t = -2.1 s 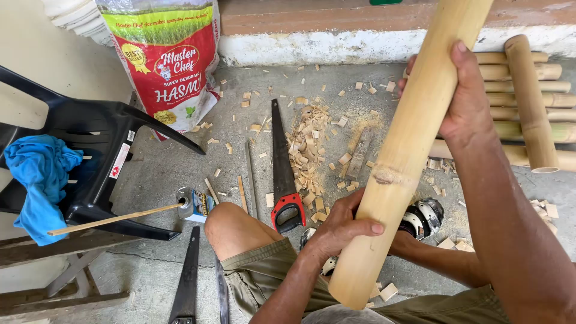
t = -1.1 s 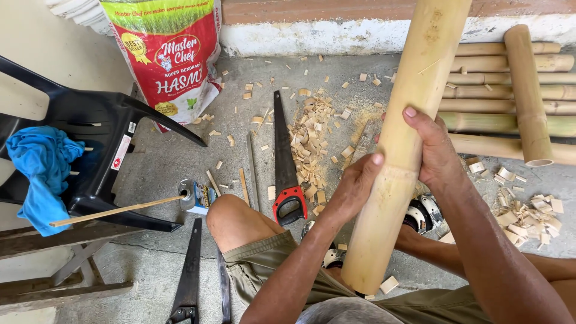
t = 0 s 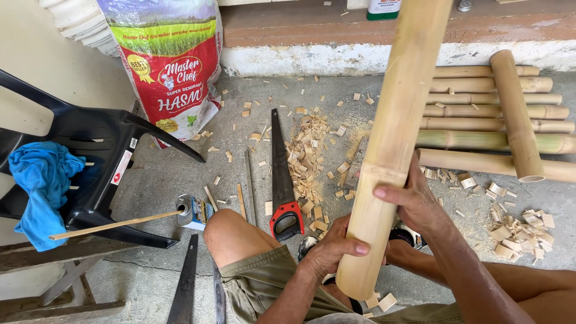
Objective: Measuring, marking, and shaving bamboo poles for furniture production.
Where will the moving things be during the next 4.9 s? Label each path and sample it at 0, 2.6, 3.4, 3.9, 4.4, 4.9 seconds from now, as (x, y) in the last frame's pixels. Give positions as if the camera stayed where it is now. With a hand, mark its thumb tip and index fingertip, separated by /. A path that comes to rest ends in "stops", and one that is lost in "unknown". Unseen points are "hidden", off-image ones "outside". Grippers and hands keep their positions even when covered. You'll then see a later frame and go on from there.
thick yellow bamboo pole: (392, 144) (434, 150) (468, 210) (456, 205) (464, 216) (464, 220)
machete with long dark blade: (220, 297) outside (415, 165) (458, 201) (463, 204) (467, 207)
left hand: (367, 250)/(379, 222) outside (389, 218)/(381, 227) (430, 234)/(411, 246) (436, 231)/(419, 248) (439, 240)/(415, 254)
right hand: (377, 187)/(390, 139) (473, 123)/(488, 114) (523, 239)/(542, 233) (516, 247)/(536, 235) (533, 269)/(556, 260) (530, 271)/(561, 254)

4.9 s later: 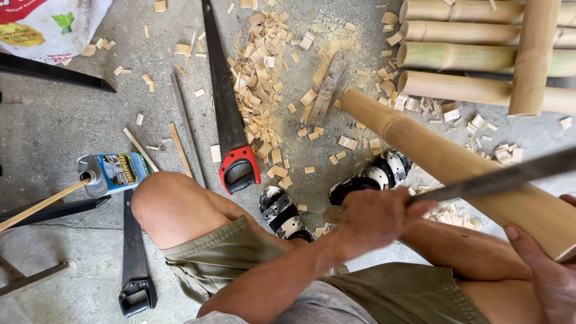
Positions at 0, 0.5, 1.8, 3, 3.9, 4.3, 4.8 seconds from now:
thick yellow bamboo pole: (453, 164) (459, 164) stops
machete with long dark blade: (486, 183) (493, 181) (453, 144) (492, 190) (364, 105) (494, 169) (493, 170)
left hand: (431, 208)/(395, 214) (431, 207)/(402, 215) (403, 180)/(379, 196) (435, 217)/(405, 220) (344, 140)/(333, 163) (426, 197)/(397, 206) (426, 202)/(399, 207)
right hand: (515, 229)/(553, 210) (519, 225)/(559, 206) (527, 222)/(561, 202) (548, 225)/(552, 213) (542, 216)/(551, 206) (536, 218)/(560, 199) (540, 219)/(539, 207)

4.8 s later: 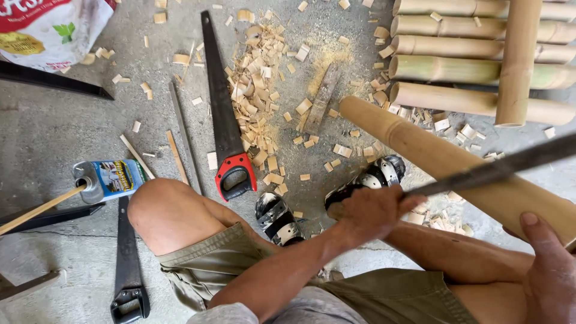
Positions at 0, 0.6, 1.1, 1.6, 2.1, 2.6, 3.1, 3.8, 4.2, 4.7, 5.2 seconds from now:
thick yellow bamboo pole: (452, 165) (451, 164) (446, 168) (444, 173) (441, 175) (440, 175) (441, 168) (438, 172) (437, 175) (436, 177) (433, 179)
machete with long dark blade: (481, 174) (476, 167) (481, 203) (484, 216) (480, 217) (480, 216) (480, 185) (478, 207) (410, 140) (407, 140) (405, 143)
left hand: (420, 205)/(394, 211) (415, 198)/(389, 202) (431, 228)/(398, 228) (429, 238)/(394, 227) (429, 235)/(398, 237) (436, 243)/(399, 241) (423, 219)/(392, 228) (421, 229)/(390, 237) (376, 188)/(362, 190) (369, 175)/(353, 199) (370, 179)/(353, 199)
right hand: (527, 219)/(526, 208) (524, 229)/(556, 211) (504, 233)/(543, 213) (502, 232)/(544, 214) (491, 237)/(530, 219) (492, 233)/(535, 215) (498, 230)/(539, 213) (494, 234)/(532, 218) (498, 232)/(537, 216) (494, 234)/(541, 208) (486, 238)/(523, 220)

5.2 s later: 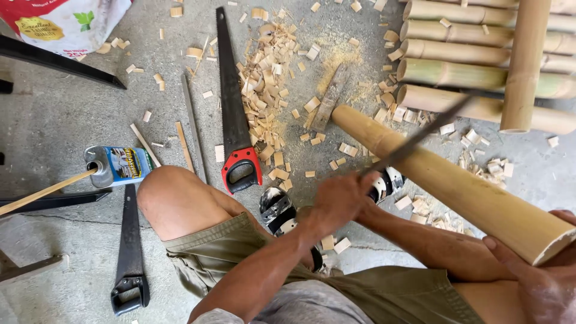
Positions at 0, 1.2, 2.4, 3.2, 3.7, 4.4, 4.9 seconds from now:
thick yellow bamboo pole: (441, 179) (437, 181) (430, 184) (432, 180) (434, 178) (439, 172) (441, 155)
machete with long dark blade: (414, 141) (405, 140) (437, 171) (477, 209) (459, 174) (415, 135) (381, 118)
left hand: (377, 176)/(359, 196) (371, 186)/(355, 207) (379, 204)/(362, 212) (420, 240)/(391, 248) (400, 212)/(370, 226) (371, 170)/(350, 183) (354, 153)/(339, 169)
right hand: (492, 240)/(530, 224) (496, 236)/(542, 216) (478, 244)/(540, 217) (480, 237)/(527, 221) (490, 232)/(546, 210) (526, 218)/(541, 191) (339, 186)/(343, 187)

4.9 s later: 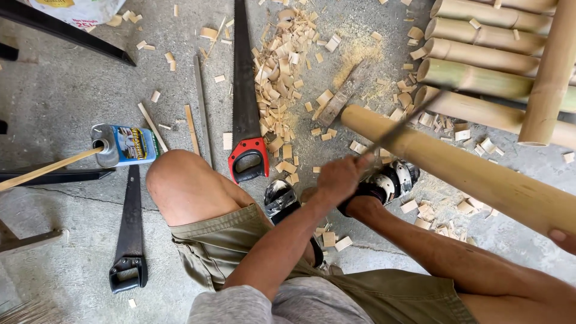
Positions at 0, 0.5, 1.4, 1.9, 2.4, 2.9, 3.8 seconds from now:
thick yellow bamboo pole: (459, 169) (461, 171) (460, 168) (461, 169) (461, 176) (456, 179) (447, 183)
machete with long dark blade: (400, 126) (435, 138) (387, 124) (381, 121) (378, 125) (390, 130) (416, 140)
left hand: (369, 160)/(351, 175) (391, 169)/(368, 178) (363, 153)/(350, 172) (363, 155)/(348, 174) (357, 152)/(344, 176) (364, 161)/(349, 183) (374, 174)/(354, 189)
right hand: (350, 191)/(353, 193) (335, 201)/(338, 188) (346, 185)/(349, 186) (350, 191)/(355, 192) (355, 184)/(358, 189) (356, 189)/(361, 198) (346, 186)/(353, 190)

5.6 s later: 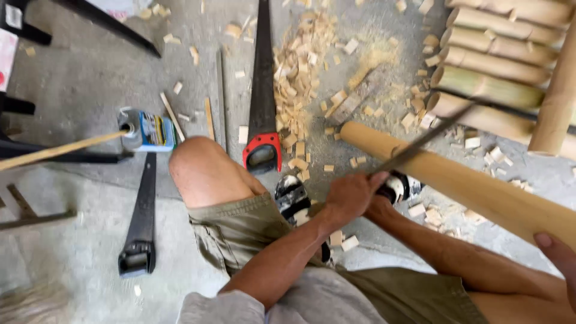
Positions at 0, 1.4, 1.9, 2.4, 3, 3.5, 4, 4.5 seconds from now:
thick yellow bamboo pole: (459, 182) (456, 188) (457, 188) (456, 174) (461, 173) (465, 196) (466, 184) (468, 187)
machete with long dark blade: (419, 143) (367, 137) (381, 137) (434, 140) (379, 117) (397, 142) (384, 134) (414, 142)
left hand: (391, 184)/(370, 196) (352, 162)/(338, 182) (364, 166)/(350, 188) (384, 176)/(364, 187) (353, 158)/(343, 181) (374, 170)/(357, 186) (360, 167)/(345, 190) (390, 176)/(372, 194)
right hand: (385, 186)/(394, 193) (337, 195)/(339, 186) (340, 188)/(341, 185) (336, 195)/(338, 189) (350, 186)/(362, 191) (348, 188)/(357, 201) (340, 198)/(345, 194) (338, 197)/(343, 191)

